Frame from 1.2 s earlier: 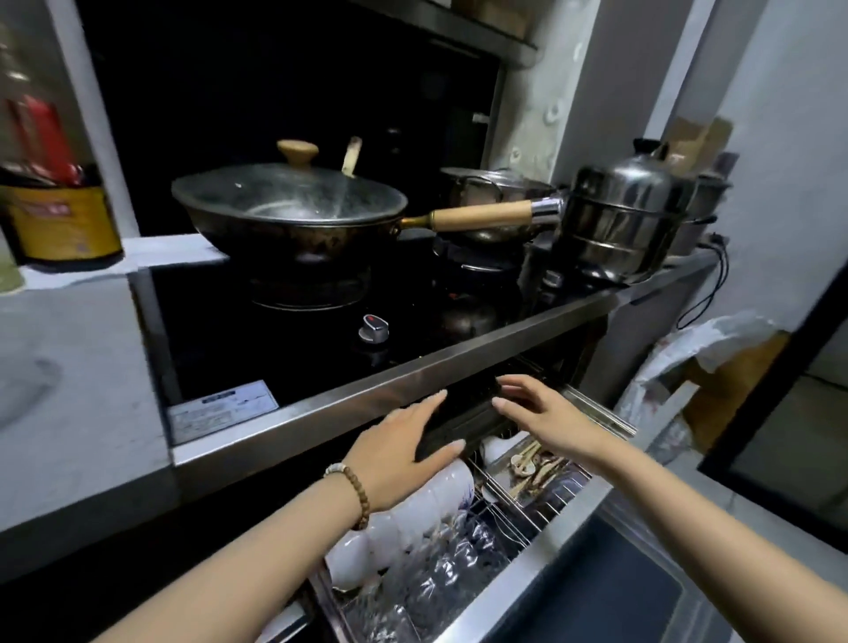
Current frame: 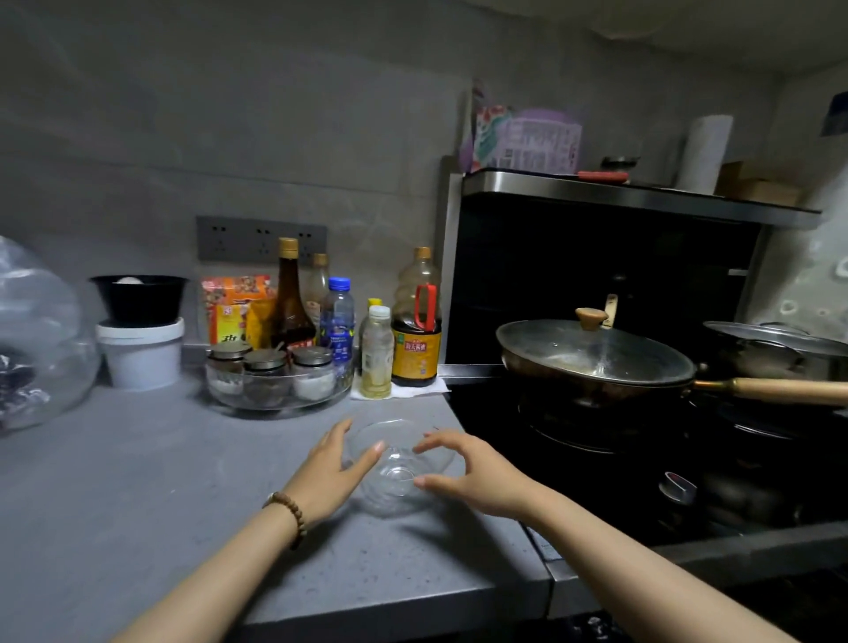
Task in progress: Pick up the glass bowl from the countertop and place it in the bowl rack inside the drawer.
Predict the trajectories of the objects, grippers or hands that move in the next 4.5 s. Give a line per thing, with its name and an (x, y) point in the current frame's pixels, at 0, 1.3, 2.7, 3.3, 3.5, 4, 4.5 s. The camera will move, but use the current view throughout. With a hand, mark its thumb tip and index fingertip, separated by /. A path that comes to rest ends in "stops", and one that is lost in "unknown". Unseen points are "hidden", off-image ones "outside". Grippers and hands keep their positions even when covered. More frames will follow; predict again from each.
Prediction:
clear glass bowl: (395, 464) (660, 490) outside outside outside outside outside
left hand: (383, 445)/(354, 416) (661, 469)/(601, 430) outside outside outside outside (753, 620)/(724, 533)
right hand: (412, 477)/(412, 446) (707, 498)/(669, 500) outside outside outside outside outside

